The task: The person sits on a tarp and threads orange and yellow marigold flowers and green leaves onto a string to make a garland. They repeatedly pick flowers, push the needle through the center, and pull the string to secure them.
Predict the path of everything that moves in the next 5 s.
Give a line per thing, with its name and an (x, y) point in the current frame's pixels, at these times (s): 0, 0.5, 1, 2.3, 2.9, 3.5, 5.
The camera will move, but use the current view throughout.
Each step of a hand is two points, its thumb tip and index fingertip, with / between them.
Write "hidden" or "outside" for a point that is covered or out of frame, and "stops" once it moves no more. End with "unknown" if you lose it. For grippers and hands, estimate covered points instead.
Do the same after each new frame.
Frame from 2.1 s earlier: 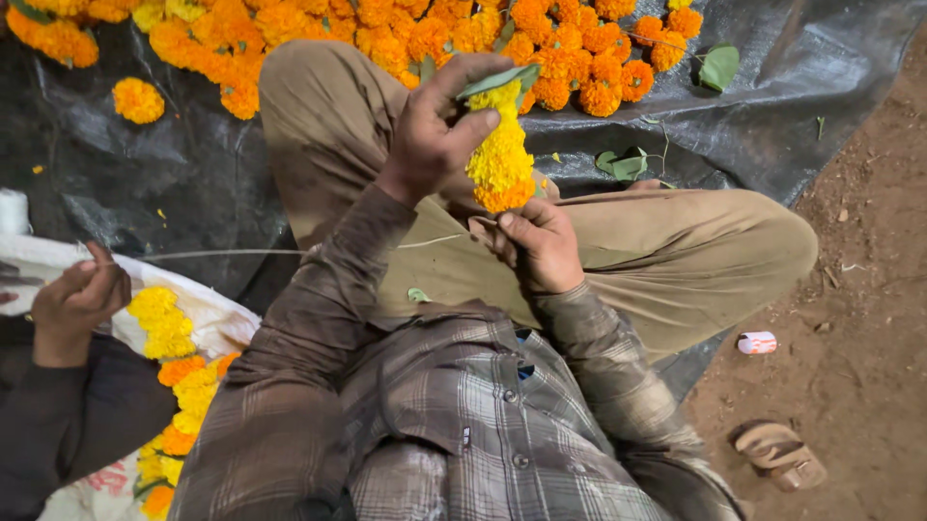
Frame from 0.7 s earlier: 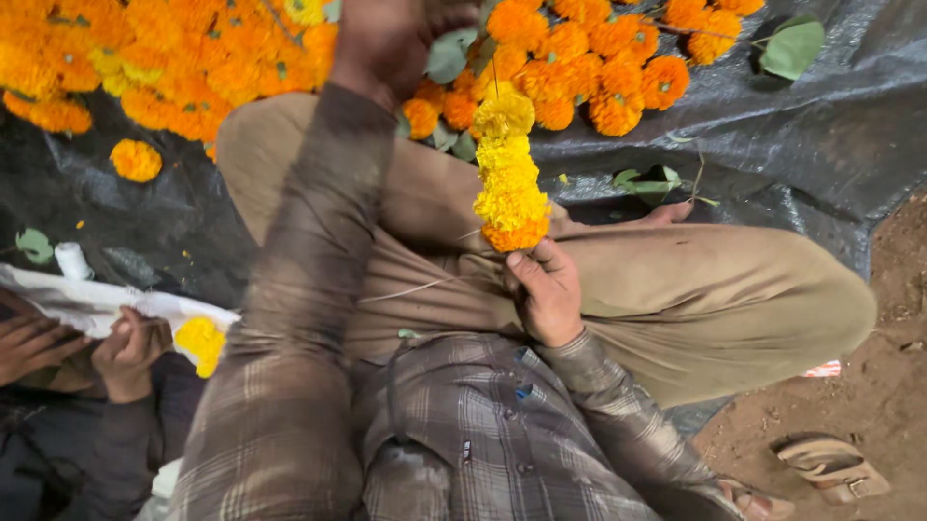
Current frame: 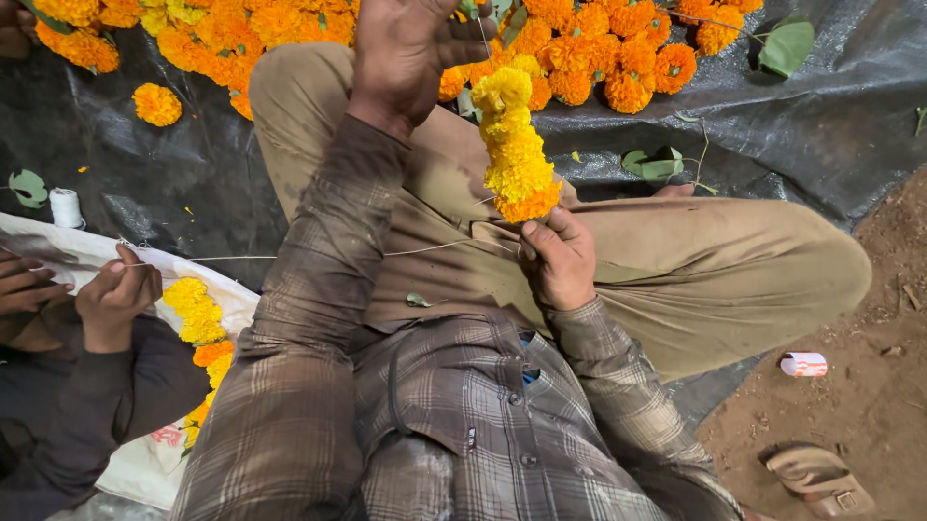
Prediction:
strung yellow and orange marigolds: (514, 148) (509, 151) (501, 155) (530, 147) (512, 147) (485, 176) (381, 292)
long needle with white string: (532, 226) (528, 226) (515, 233) (527, 221) (523, 219) (485, 231) hidden
orange marigold: hidden hidden (499, 64) (536, 79) (508, 79) hidden hidden
broad green leaf: hidden hidden (481, 9) (486, 27) (507, 36) (507, 87) (439, 273)
left hand: outside (479, 17)/(477, 13) (509, 92)/(495, 32) outside (476, 26)/(477, 13) (505, 141)/(511, 79) (423, 269)/(447, 260)
right hand: (532, 226)/(530, 224) (527, 228)/(523, 222) (519, 232)/(512, 240) (529, 220)/(521, 214) (524, 218)/(511, 209) (502, 230)/(505, 208) (502, 174)/(485, 197)

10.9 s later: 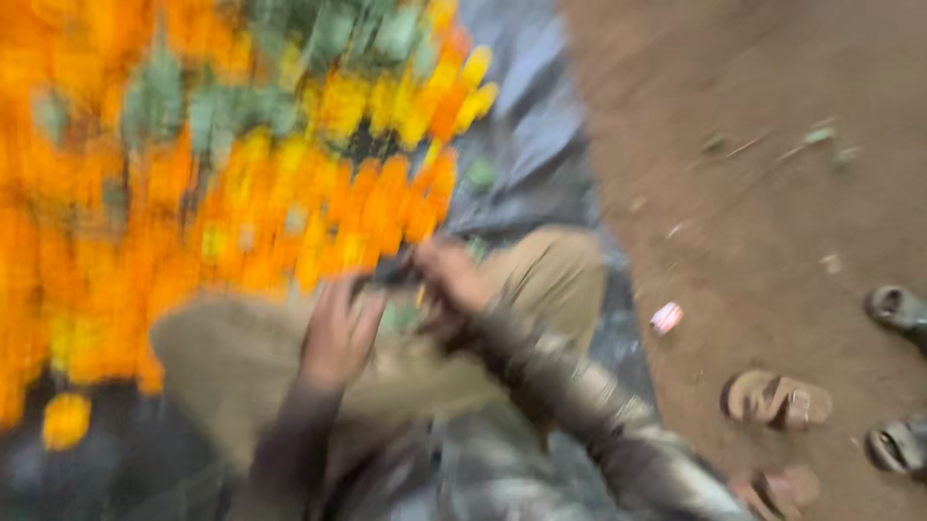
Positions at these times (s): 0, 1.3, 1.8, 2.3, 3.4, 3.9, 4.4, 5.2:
left hand: (373, 308)/(362, 282) (421, 310)/(411, 300) (445, 327)/(444, 316) (436, 324)/(441, 314) (287, 220)/(273, 195) (296, 223)/(286, 199) (312, 219)/(302, 196) (306, 218)/(304, 195)
right hand: (420, 261)/(413, 257) (475, 226)/(478, 227) unknown

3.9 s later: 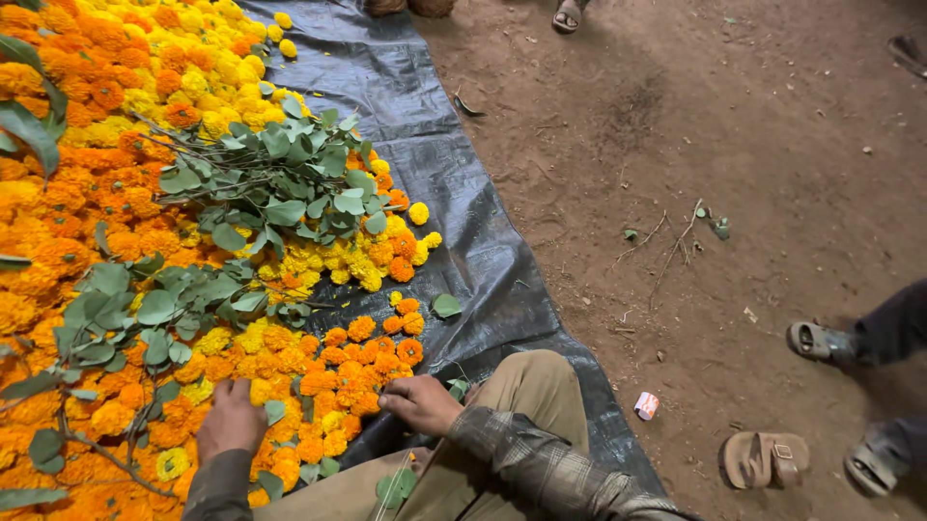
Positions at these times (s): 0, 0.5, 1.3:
left hand: (263, 410)/(249, 386) (283, 402)/(267, 379) (276, 403)/(271, 377)

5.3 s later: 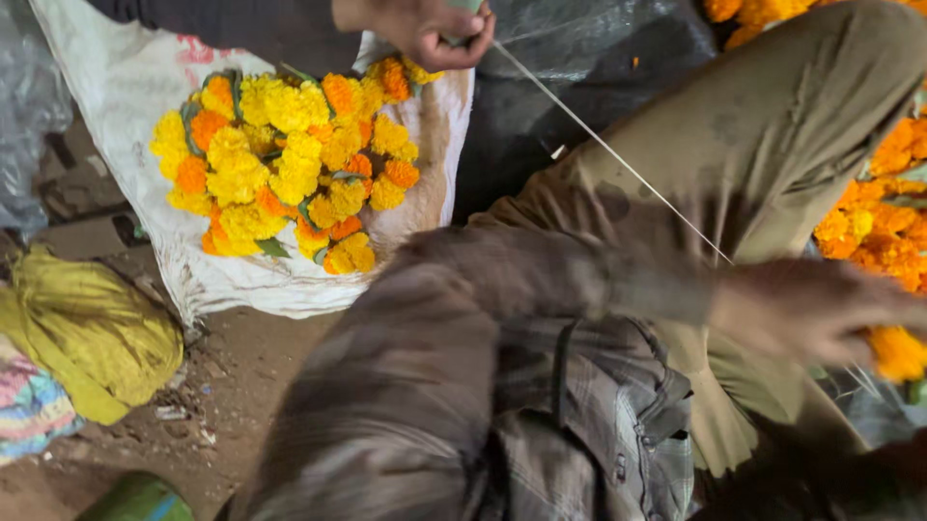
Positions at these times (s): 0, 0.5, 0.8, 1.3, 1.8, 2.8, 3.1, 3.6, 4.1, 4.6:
long needle with white string: (863, 379) (863, 379) (863, 379) outside outside outside outside outside outside outside
left hand: (894, 360)/outside (433, 122)/(461, 116) (450, 146)/(464, 137) (860, 198)/(885, 197) outside outside outside outside outside outside

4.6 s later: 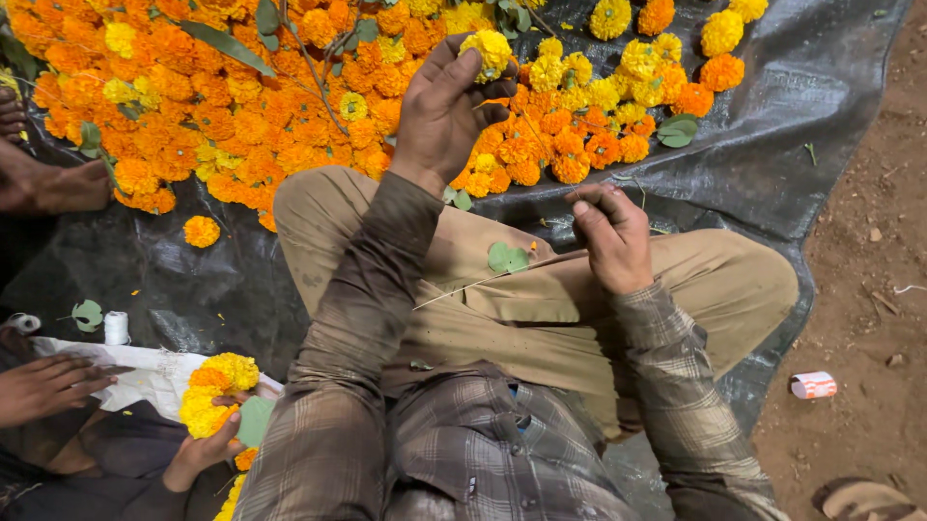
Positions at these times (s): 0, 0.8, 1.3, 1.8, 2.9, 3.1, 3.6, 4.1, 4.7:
long needle with white string: (577, 208) (581, 166) (604, 157) (549, 171) (557, 166) (553, 165) (550, 166) (609, 114) (561, 121)
small yellow marigold: (487, 54) (579, 179) (602, 163) (560, 192) (563, 187) (562, 186) (560, 188) (597, 177) (569, 184)
large yellow marigold: hidden (559, 69) (554, 57) (482, 45) (495, 53) (486, 53) (496, 69) (611, 129) (569, 140)
yellow marigold: hidden hidden hidden hidden hidden hidden hidden (580, 68) (528, 23)
left hand: (466, 56)/(481, 44) (579, 188)/(571, 131) (556, 79)/(550, 51) (467, 43)/(479, 34) (479, 60)/(496, 49) (474, 62)/(489, 46) (496, 84)/(499, 64) (582, 54)/(582, 44) (510, 10)/outside
right hand: (578, 206)/(570, 202) (586, 209)/(578, 211) (605, 187)/(594, 182) (570, 212)/(574, 226) (572, 206)/(577, 222) (573, 206)/(575, 219) (572, 207)/(573, 220) (597, 197)/(588, 189) (575, 200)/(566, 197)

